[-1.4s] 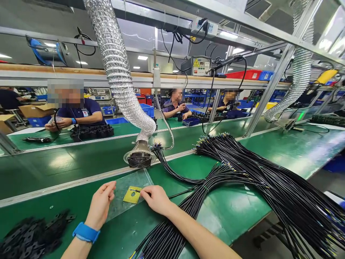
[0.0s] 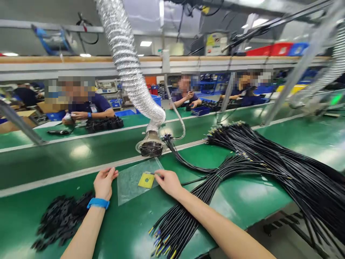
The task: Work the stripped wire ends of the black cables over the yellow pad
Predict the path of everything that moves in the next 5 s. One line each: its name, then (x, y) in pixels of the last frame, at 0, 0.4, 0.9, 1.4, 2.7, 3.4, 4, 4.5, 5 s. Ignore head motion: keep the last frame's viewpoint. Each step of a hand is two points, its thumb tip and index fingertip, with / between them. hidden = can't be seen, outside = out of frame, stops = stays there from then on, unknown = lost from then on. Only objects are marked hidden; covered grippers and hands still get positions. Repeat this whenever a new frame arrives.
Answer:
small black plastic clip: hidden hidden (136, 173) (142, 175) (149, 177) (153, 183) (153, 182) (151, 179) (149, 181)
left hand: (116, 166)/(110, 169) (117, 166)/(116, 168) (136, 172)/(135, 169) (144, 173)/(143, 170) (148, 178)/(151, 175) (152, 182)/(150, 172) (153, 182)/(149, 171) (153, 180)/(146, 166) (153, 182)/(149, 170)
right hand: (156, 176)/(153, 175) (155, 180)/(153, 183) (156, 175)/(153, 176) (156, 176)/(154, 177) (155, 178)/(154, 180) (153, 180)/(153, 187) (155, 181)/(154, 186) (154, 177)/(152, 181) (154, 180)/(152, 184)

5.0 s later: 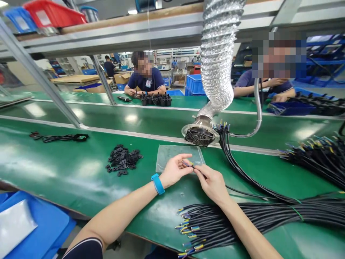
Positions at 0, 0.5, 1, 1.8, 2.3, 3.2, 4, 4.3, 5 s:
black cable with stripped wire ends: (232, 189) (241, 196) (239, 189) stops
black cable with stripped wire ends: hidden hidden hidden (230, 191) (224, 194) (235, 198) (239, 198) stops
small black plastic clip: (193, 167) (203, 152) (193, 158) (193, 158) (193, 158) hidden hidden hidden hidden
small black plastic clip: hidden hidden hidden hidden hidden (189, 154) (194, 154) (194, 155) (197, 158)
left hand: (195, 169)/(193, 156) (166, 148)/(166, 144) (142, 155)/(143, 156) (169, 168)/(170, 169) (169, 169)/(170, 171) (190, 150)/(190, 149) (196, 152)/(196, 151) (196, 152)/(196, 151) (198, 154)/(198, 154)
right hand: (196, 169)/(192, 170) (206, 160)/(204, 157) (198, 182)/(199, 180) (196, 164)/(193, 165) (196, 171)/(195, 175) (205, 161)/(199, 160) stops

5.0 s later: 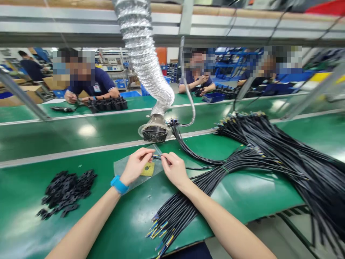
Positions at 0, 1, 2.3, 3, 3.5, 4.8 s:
black cable with stripped wire ends: (192, 178) (198, 179) (189, 178) (193, 176) (196, 174) (185, 167)
small black plastic clip: (154, 156) (164, 162) (151, 161) (154, 160) (156, 148) (153, 151)
left hand: (153, 153)/(155, 152) (157, 161)/(161, 150) (158, 158)/(157, 152) (138, 150)/(137, 138) (101, 172)/(100, 169) (108, 168)/(109, 164)
right hand: (163, 156)/(159, 159) (160, 160)/(160, 168) (160, 159)/(157, 161) (160, 161)/(161, 158) (167, 156)/(170, 156) (164, 214)/(162, 210)

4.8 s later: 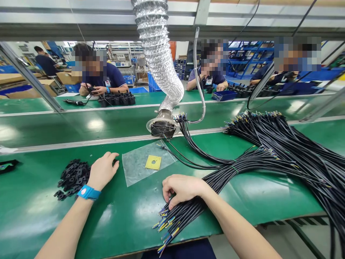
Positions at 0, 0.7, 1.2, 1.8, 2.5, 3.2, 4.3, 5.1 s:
black cable with stripped wire ends: (186, 193) (185, 186) (191, 175) (196, 175) (198, 172) (199, 173) (204, 171) (201, 170)
small black plastic clip: hidden hidden hidden hidden (160, 144) (163, 146) (167, 149) (166, 152)
left hand: (116, 159)/(117, 156) (122, 160)/(123, 159) (125, 160)/(128, 159) (133, 153)/(133, 150) (162, 147)/(161, 142) (162, 148)/(165, 144) (166, 152)/(168, 148) (166, 153)/(168, 151)
right hand: (169, 208)/(168, 203) (164, 191)/(162, 194) (162, 162)/(160, 164) (163, 159)/(161, 161) (170, 151)/(166, 155) (169, 151)/(165, 156) (169, 152)/(168, 154) (168, 154)/(167, 155)

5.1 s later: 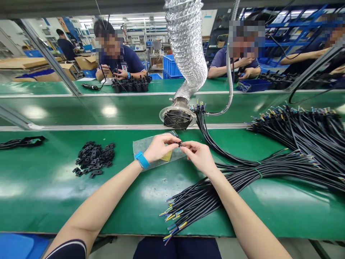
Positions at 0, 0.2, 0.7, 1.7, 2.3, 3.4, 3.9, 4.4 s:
black cable with stripped wire ends: (219, 168) (218, 167) (221, 168) (212, 164) stops
black cable with stripped wire ends: hidden hidden hidden (201, 189) (201, 169) (204, 177) (209, 178) (214, 166)
small black plastic clip: hidden hidden hidden hidden hidden hidden (163, 145) (172, 140)
left hand: (179, 145)/(182, 143) (180, 146)/(182, 145) (158, 132)/(161, 124) (117, 148)/(114, 150) (119, 146)/(119, 145) (126, 143)/(127, 142) (166, 146)/(167, 141) (176, 144)/(176, 137)
right hand: (181, 146)/(180, 148) (182, 146)/(181, 153) (183, 146)/(183, 144) (183, 197)/(183, 194) (173, 154)/(172, 156) (172, 158)/(172, 161) (180, 148)/(175, 149) (184, 145)/(179, 147)

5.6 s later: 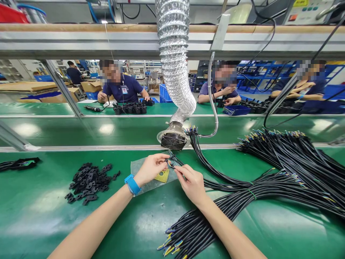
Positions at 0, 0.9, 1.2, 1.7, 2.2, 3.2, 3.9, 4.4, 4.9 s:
small black plastic clip: (167, 161) (168, 163) (169, 163) (169, 163) (174, 167) (176, 172) (175, 170) (175, 168) (176, 164)
left hand: (168, 164)/(171, 158) (169, 162)/(172, 159) (169, 164)/(172, 158) (171, 163)/(173, 157) (171, 168)/(176, 158) (173, 171)/(179, 157) (172, 170)/(177, 154) (172, 166)/(172, 171) (178, 168)/(175, 161)
right hand: (177, 170)/(172, 168) (180, 166)/(176, 166) (181, 165)/(177, 165) (181, 166)/(177, 165) (179, 168)/(175, 174) (177, 169)/(176, 179) (177, 169)/(174, 174) (177, 168)/(175, 173) (178, 166)/(175, 170)

